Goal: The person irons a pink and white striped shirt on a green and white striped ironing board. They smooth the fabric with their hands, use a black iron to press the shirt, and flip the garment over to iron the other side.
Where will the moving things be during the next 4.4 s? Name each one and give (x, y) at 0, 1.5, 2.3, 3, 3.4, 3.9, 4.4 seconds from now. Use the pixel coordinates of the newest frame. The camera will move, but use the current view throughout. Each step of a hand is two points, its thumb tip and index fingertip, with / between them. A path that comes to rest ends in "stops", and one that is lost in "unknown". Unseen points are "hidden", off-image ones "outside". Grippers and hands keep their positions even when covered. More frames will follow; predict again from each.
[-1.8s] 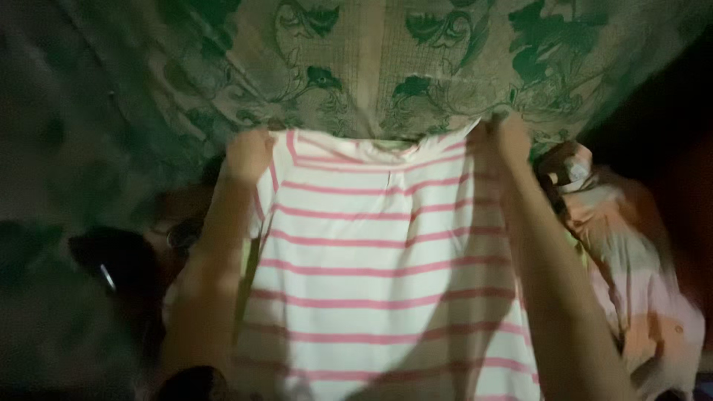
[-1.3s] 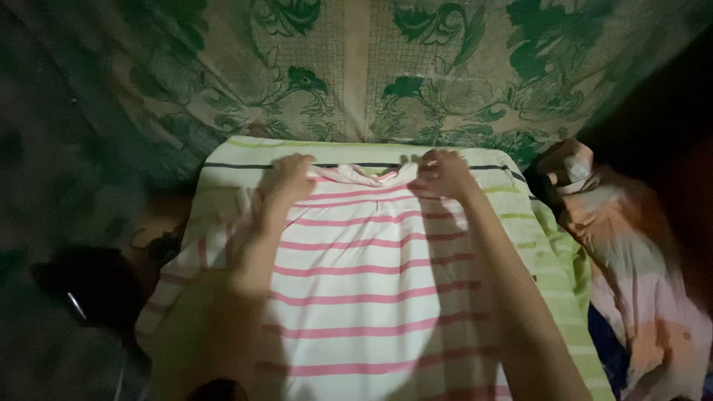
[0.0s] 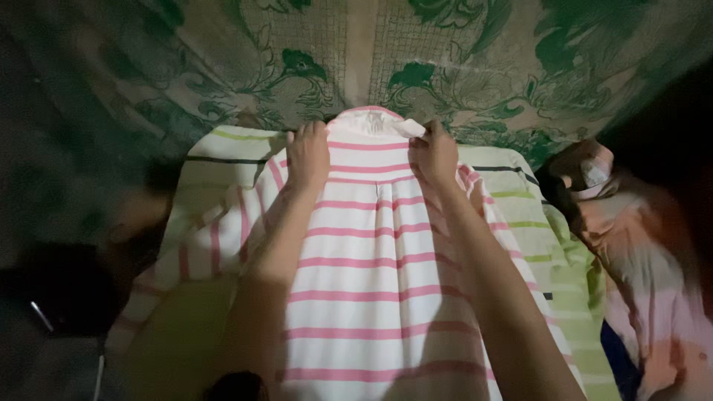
pink and white striped shirt: (373, 278) (383, 290) (379, 288) (369, 287) stops
left hand: (326, 134)/(322, 133) (337, 187)/(327, 169) (423, 202)/(414, 176) stops
right hand: (416, 139)/(425, 131) (458, 159)/(468, 154) (476, 189)/(483, 182) (518, 205)/(515, 195) (567, 228)/(560, 221) (585, 221)/(588, 205) (594, 227)/(609, 203)

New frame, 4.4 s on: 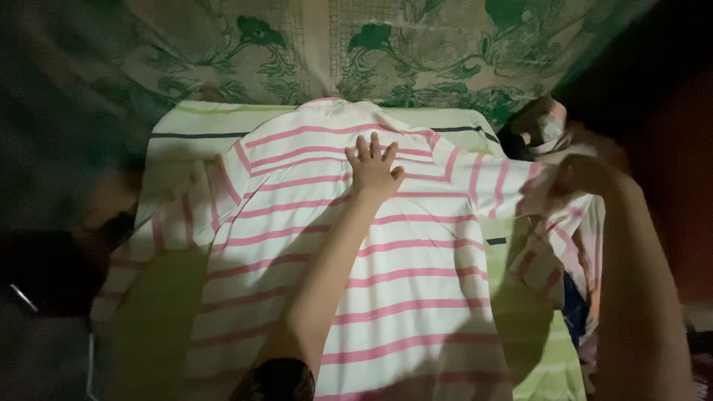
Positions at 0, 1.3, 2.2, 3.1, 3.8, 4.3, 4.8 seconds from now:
pink and white striped shirt: (351, 251) (351, 249) (350, 250) (317, 295) (327, 307) (338, 320) (342, 292)
left hand: (399, 170)/(393, 142) (251, 138)/(240, 137) (313, 160)/(303, 136) (188, 348)/(144, 337) (180, 398)/(153, 396) outside outside
right hand: (557, 186)/(571, 163) (398, 130)/(411, 130) (366, 149)/(374, 125) (450, 306)/(463, 300) (472, 355)/(496, 339) (523, 384)/(523, 373) outside

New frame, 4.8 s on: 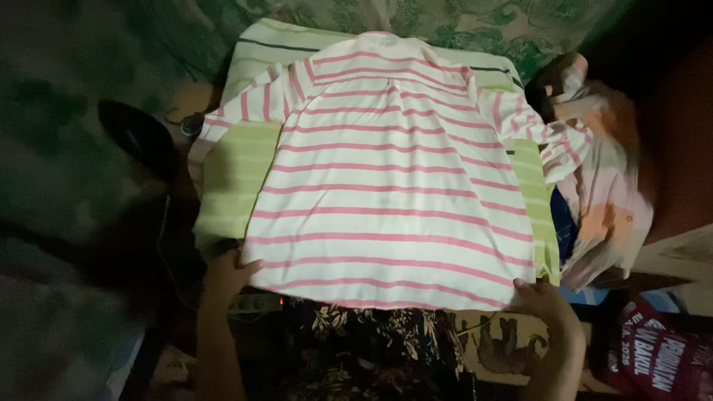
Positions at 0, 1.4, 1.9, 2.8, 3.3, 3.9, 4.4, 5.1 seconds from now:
pink and white striped shirt: (392, 167) (397, 160) (400, 132) (397, 136) (393, 143) (401, 132) (399, 138) (401, 132)
left hand: (262, 263)/(249, 261) (322, 42)/(319, 37) outside (357, 9)/(355, 1) (311, 39)/(303, 33) (309, 38)/(294, 42) (297, 42)/(278, 43) (287, 46)/(275, 39)
right hand: (514, 280)/(530, 286) (455, 48)/(466, 49) (467, 23)/outside (438, 25)/(456, 5) (477, 68)/(479, 61) (492, 51)/(513, 56) (503, 57)/(515, 64) (507, 80)/(524, 67)

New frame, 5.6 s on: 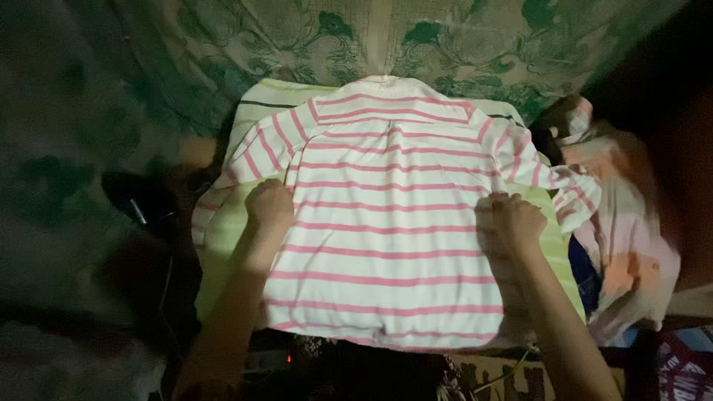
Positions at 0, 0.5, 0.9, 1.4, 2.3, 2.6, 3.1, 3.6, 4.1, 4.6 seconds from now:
pink and white striped shirt: (392, 200) (394, 213) (397, 219) (398, 225) (404, 240) (397, 223) stops
left hand: (289, 190)/(275, 191) (296, 219)/(277, 224) (283, 250)/(264, 252) (266, 293)/(245, 299) (262, 308)/(240, 304) (372, 246)/(351, 218) (328, 234)/(307, 217) (367, 191)/(355, 170) (357, 162)/(343, 144) (359, 148)/(347, 130)
right hand: (494, 203)/(508, 206) (517, 223)/(530, 232) (523, 254)/(542, 262) (539, 300)/(558, 309) (560, 328)/(581, 336) (410, 250)/(427, 220) (434, 239)/(448, 225) (405, 193)/(416, 173) (443, 166)/(454, 153) (441, 161)/(444, 148)

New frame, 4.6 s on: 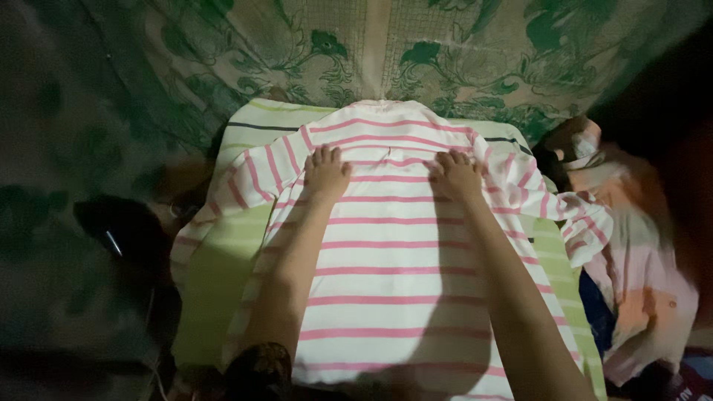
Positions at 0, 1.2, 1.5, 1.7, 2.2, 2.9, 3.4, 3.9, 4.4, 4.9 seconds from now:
black clothes iron: (120, 232) (120, 232) (120, 232) (120, 232) (120, 232) (147, 255) (150, 264) (75, 303) (153, 353) (337, 352)
left hand: (348, 162)/(336, 143) (340, 229)/(324, 204) (342, 262)/(328, 234) (314, 274)/(296, 247) (270, 329)/(255, 306) (170, 253)/(147, 263) (156, 247)/(138, 263) (84, 317)/(95, 326) outside/(193, 388) (361, 350)/(389, 333)
right hand: (435, 172)/(438, 159) (419, 231)/(431, 207) (401, 253)/(415, 224) (420, 259)/(440, 232) (338, 301)/(348, 263) (339, 305)/(345, 268) (340, 307)/(347, 271) (336, 308)/(342, 273) outside outside/(370, 363)

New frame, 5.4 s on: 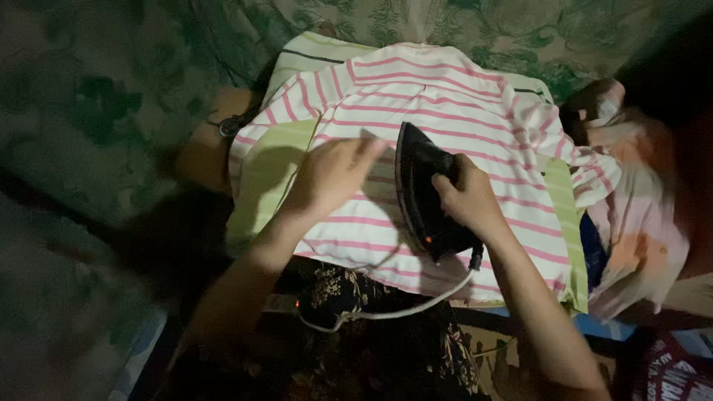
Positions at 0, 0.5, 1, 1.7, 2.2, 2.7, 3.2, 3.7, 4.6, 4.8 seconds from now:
black clothes iron: (432, 195) (402, 190) (377, 165) (378, 185) (371, 186) (360, 168) (360, 169) (367, 176) (361, 177) (359, 174)
left hand: (372, 148)/(353, 175) (324, 179)/(313, 168) (328, 173)/(324, 156) (298, 181)/(285, 176) (295, 181)/(284, 188) (304, 192)/(286, 203) (287, 195)/(281, 204) (282, 196)/(280, 206) stops
right hand: (438, 178)/(445, 175) (386, 166)/(404, 160) (363, 136)/(385, 131) (362, 164)/(377, 149) (359, 168)/(372, 150) (339, 155)/(359, 142) (336, 156)/(358, 142) (339, 169)/(357, 145) (340, 180)/(351, 152) (332, 168)/(350, 146)

